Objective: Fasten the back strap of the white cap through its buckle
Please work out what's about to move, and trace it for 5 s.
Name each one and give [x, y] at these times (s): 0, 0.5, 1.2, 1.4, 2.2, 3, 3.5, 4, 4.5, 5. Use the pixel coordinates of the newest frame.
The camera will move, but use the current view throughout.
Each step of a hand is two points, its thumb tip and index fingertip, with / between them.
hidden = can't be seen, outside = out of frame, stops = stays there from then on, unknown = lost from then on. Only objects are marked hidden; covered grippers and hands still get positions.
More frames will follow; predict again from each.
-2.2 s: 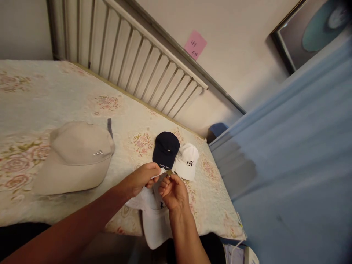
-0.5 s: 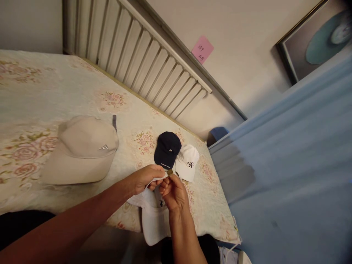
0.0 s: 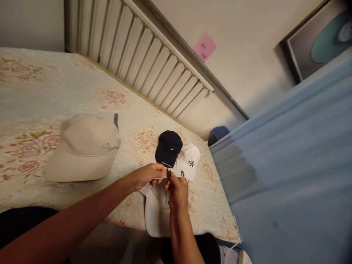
left hand: [168, 175]/[163, 177] [163, 175]/[162, 177] [162, 175]/[162, 177] stops
right hand: [171, 172]/[170, 182] [168, 172]/[166, 183] [165, 171]/[165, 181] [164, 172]/[165, 182] [165, 174]/[163, 184] [163, 176]/[162, 184] [165, 176]/[164, 185] [163, 176]/[164, 185] stops

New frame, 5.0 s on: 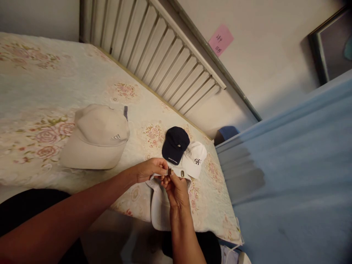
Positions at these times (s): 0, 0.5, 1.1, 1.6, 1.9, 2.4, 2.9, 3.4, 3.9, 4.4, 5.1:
left hand: [168, 172]/[167, 172] [167, 172]/[166, 171] [166, 173]/[165, 173] [165, 175]/[165, 172] [165, 174]/[165, 171] [163, 175]/[163, 170] [163, 173]/[164, 173] [165, 175]/[162, 178] [161, 173]/[160, 174] [163, 173]/[160, 175] [163, 172]/[161, 170]

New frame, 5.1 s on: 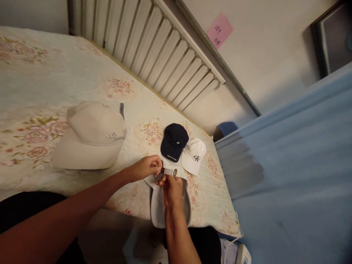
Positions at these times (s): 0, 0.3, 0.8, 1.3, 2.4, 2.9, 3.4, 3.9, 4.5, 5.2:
right hand: [167, 171]/[164, 179] [165, 173]/[162, 180] [163, 176]/[161, 181] [170, 174]/[170, 179] [163, 175]/[162, 181] [162, 175]/[158, 180] [161, 176]/[159, 181] [163, 176]/[159, 181] [164, 175]/[161, 178] [170, 176]/[164, 182]

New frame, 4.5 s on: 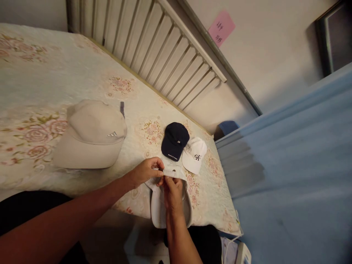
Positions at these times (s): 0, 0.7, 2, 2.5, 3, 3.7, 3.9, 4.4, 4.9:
white cap with brass buckle: [163, 191] [163, 191] [163, 192] [163, 193] [174, 190] [189, 197] stops
left hand: [163, 174]/[162, 169] [165, 174]/[162, 170] [164, 172]/[162, 170] [163, 162]/[162, 165] [172, 179]/[171, 176] [174, 192]/[171, 193] [170, 194]/[167, 193] [166, 193]/[166, 191] [166, 199]/[166, 196]
right hand: [165, 174]/[162, 177] [171, 175]/[165, 181] [175, 174]/[169, 183] [182, 173]/[176, 180] [190, 173]/[183, 180] [189, 181]/[186, 190] [182, 182]/[179, 191] [177, 197]/[179, 198] [175, 199]/[179, 189]

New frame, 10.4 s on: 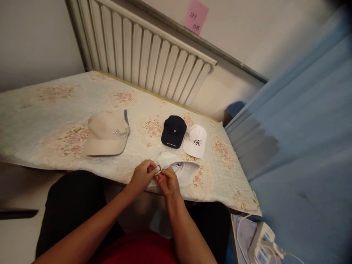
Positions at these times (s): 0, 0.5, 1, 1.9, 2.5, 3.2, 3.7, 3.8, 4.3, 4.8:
white cap with brass buckle: [174, 169] [173, 170] [174, 170] [173, 169] [174, 168] [172, 162] [171, 157] [168, 156] [161, 155] [162, 158]
left hand: [156, 170]/[156, 169] [155, 171]/[155, 173] [153, 170]/[155, 172] [147, 169]/[153, 157] [150, 167]/[153, 156] [153, 163]/[146, 153] [151, 155]/[152, 149] [148, 154]/[150, 149] [142, 151]/[146, 145] [141, 151]/[143, 144]
right hand: [162, 171]/[164, 166] [160, 172]/[161, 165] [158, 171]/[162, 173] [158, 163]/[161, 166] [159, 160]/[161, 163] [168, 149]/[171, 151] [164, 148]/[169, 148] [161, 147]/[167, 147] [156, 142]/[159, 143] [146, 157]/[147, 149]

